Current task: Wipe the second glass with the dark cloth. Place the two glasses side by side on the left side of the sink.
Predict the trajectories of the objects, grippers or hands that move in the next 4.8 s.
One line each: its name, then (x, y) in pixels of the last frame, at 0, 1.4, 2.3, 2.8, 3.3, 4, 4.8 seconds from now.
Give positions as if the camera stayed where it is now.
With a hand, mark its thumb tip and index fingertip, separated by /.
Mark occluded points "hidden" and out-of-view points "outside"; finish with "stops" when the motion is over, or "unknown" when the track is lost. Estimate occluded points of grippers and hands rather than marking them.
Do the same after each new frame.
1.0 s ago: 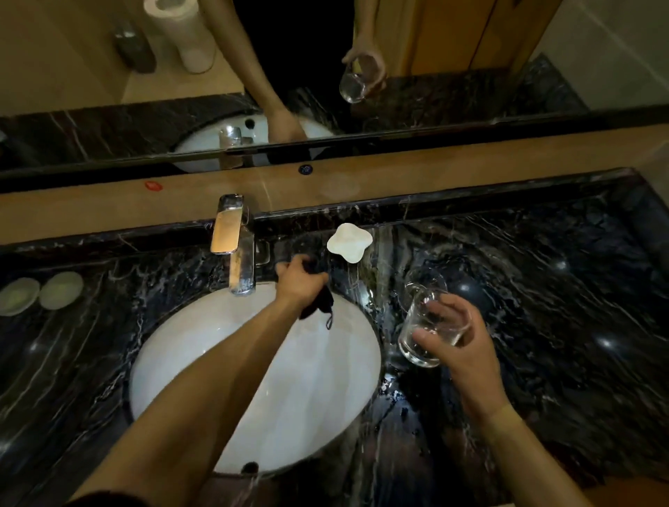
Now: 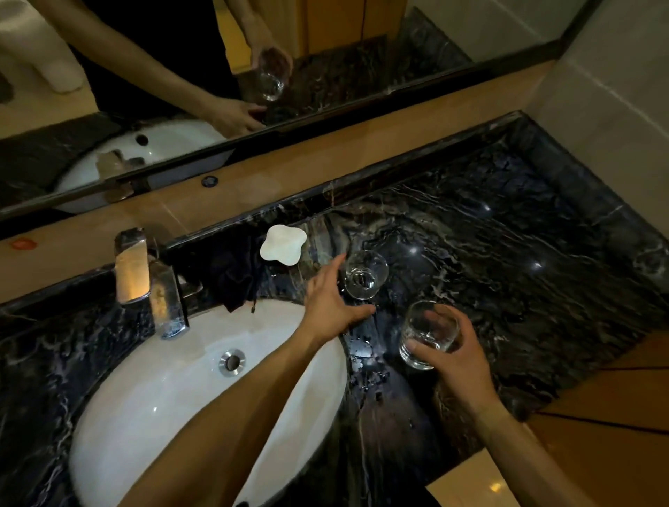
clear drinking glass: (428, 335) (469, 480) outside outside outside outside outside
clear drinking glass: (364, 275) outside hidden hidden outside outside outside
left hand: (373, 306)/(340, 253) outside outside outside outside outside outside
right hand: (406, 349)/(429, 310) outside/(442, 442) outside outside outside outside outside

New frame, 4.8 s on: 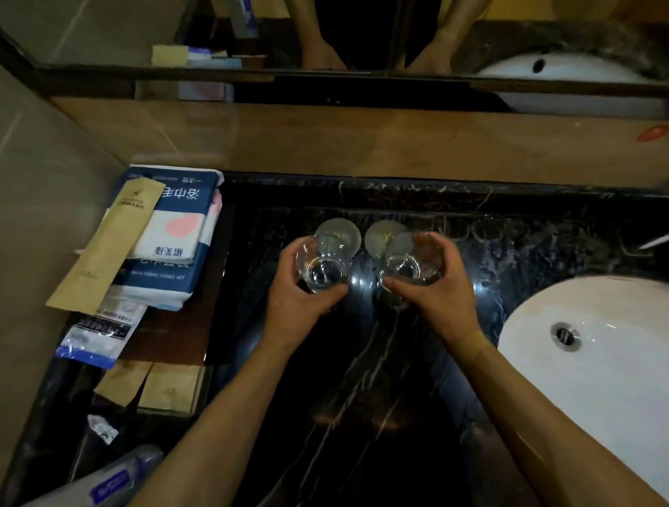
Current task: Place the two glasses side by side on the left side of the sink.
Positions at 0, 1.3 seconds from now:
clear drinking glass: (409, 267) (393, 229)
clear drinking glass: (322, 263) (336, 225)
left hand: (346, 291)/(317, 243) (354, 246)/(330, 202)
right hand: (383, 286)/(415, 238) (370, 247)/(403, 205)

